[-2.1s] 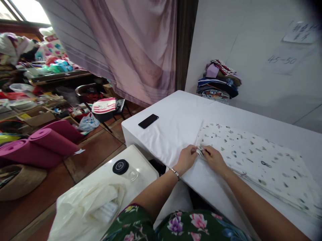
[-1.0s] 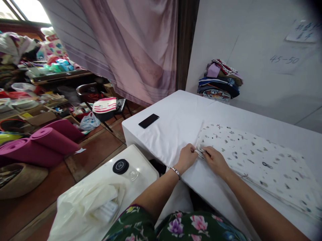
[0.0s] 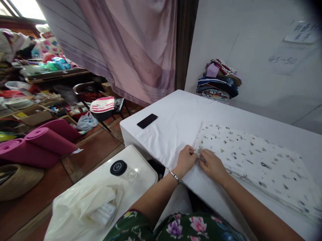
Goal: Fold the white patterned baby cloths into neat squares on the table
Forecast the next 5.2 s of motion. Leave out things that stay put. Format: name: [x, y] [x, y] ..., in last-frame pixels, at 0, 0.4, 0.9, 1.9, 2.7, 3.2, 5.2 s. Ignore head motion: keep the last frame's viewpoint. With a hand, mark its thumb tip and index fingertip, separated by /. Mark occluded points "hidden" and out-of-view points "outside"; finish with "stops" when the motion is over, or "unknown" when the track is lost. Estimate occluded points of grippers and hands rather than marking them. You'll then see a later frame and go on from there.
white patterned baby cloth: [252, 160] [248, 158] [250, 157] [243, 154] [240, 151] [239, 151] [250, 165]
left hand: [194, 155]/[195, 152] [198, 149]/[194, 147] [193, 150]/[191, 146] [194, 148]/[191, 144] [195, 147]/[191, 145] [195, 147]/[191, 145] [219, 154]/[215, 143]
right hand: [200, 159]/[198, 157] [200, 157]/[196, 155] [232, 176]/[226, 168] [314, 216]/[301, 203] [321, 203]/outside [313, 202]/outside unknown

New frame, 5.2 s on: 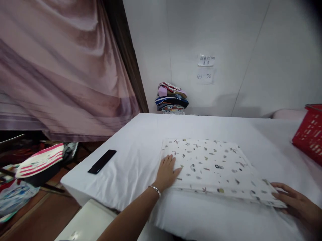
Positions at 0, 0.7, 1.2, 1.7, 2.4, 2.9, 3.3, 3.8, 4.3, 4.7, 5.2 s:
white patterned baby cloth: [209, 166] [204, 168] [205, 169] [202, 114] [203, 159] [203, 164] [203, 164] [203, 164] [197, 166] stops
left hand: [180, 169]/[176, 159] [170, 143]/[172, 136] [167, 142]/[170, 140] [155, 103]/[158, 101] [160, 174]/[168, 172] [171, 170]/[171, 162] [172, 166]/[169, 157] [184, 149]/[180, 142] [183, 141]/[184, 140] [181, 142]/[183, 141] [181, 140]/[181, 138]

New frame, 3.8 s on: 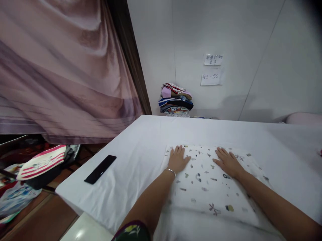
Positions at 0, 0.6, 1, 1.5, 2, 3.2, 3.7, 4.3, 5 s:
left hand: [190, 158]/[185, 149] [189, 148]/[190, 146] [187, 149]/[189, 148] [186, 146]/[187, 144] [185, 149]/[185, 147] [197, 145]/[198, 144] [199, 148]/[201, 147] [197, 147]/[196, 145] [187, 148]/[184, 145]
right hand: [214, 160]/[215, 152] [216, 148]/[212, 148] [217, 148]/[215, 149] [217, 149]/[215, 146] [222, 152]/[223, 149] [230, 150]/[227, 149] [230, 148]/[231, 150] [232, 149]/[229, 147] [235, 151]/[229, 148]

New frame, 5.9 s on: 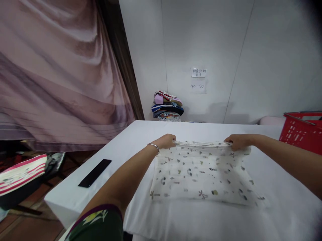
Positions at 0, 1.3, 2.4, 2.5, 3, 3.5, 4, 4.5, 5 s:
white patterned baby cloth: [204, 171] [196, 162] [209, 159] [209, 151] [215, 161] [217, 162] stops
left hand: [174, 146]/[175, 144] [171, 178]/[176, 178] [202, 155]/[210, 149] [222, 165]/[231, 165] [210, 174]/[210, 166] [211, 186]/[214, 173] [208, 185]/[212, 175] [208, 186]/[213, 176] [207, 187]/[215, 177]
right hand: [235, 149]/[225, 147] [241, 184]/[233, 183] [203, 163]/[196, 157] [218, 162]/[208, 159] [225, 162]/[219, 160] [235, 167]/[234, 158] [234, 163]/[234, 161] [229, 158]/[231, 155] [213, 150]/[212, 141]

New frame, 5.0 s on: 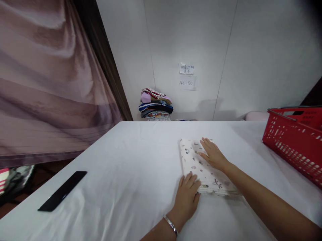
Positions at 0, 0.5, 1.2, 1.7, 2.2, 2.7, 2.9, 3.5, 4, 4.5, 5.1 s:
white patterned baby cloth: [206, 165] [206, 165] [206, 165] [193, 168] [192, 171] [193, 173] [192, 173] [192, 173] [193, 172] [193, 172] [190, 171]
left hand: [195, 196]/[203, 184] [197, 196]/[203, 183] [198, 194]/[201, 182] [159, 173]/[167, 167] [184, 201]/[188, 194] [183, 201]/[189, 195] [184, 199]/[188, 195] [189, 211]/[191, 195] [185, 196]/[188, 194] [186, 197]/[189, 192] [188, 198]/[192, 191]
right hand: [201, 153]/[200, 142] [206, 150]/[208, 144] [226, 169]/[226, 161] [214, 206]/[209, 186] [203, 205]/[196, 199] [196, 210]/[191, 203] [193, 209]/[190, 202] [194, 206]/[189, 203] [205, 205]/[202, 205] [196, 202]/[199, 212] [196, 200]/[200, 207]

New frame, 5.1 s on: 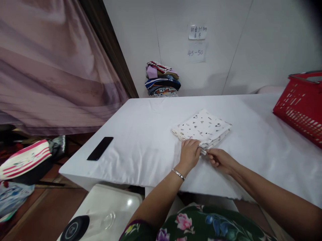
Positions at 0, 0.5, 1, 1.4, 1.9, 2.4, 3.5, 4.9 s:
left hand: [200, 149]/[203, 144] [201, 149]/[203, 146] [201, 155]/[203, 147] [199, 151]/[203, 147] [199, 152]/[203, 147] [197, 151]/[203, 148] stops
right hand: [206, 151]/[209, 155] [205, 153]/[210, 157] [205, 151]/[210, 157] [226, 136]/[226, 132] [229, 128]/[225, 124] [233, 127]/[226, 123] [230, 127]/[230, 127] [229, 124]/[230, 125]

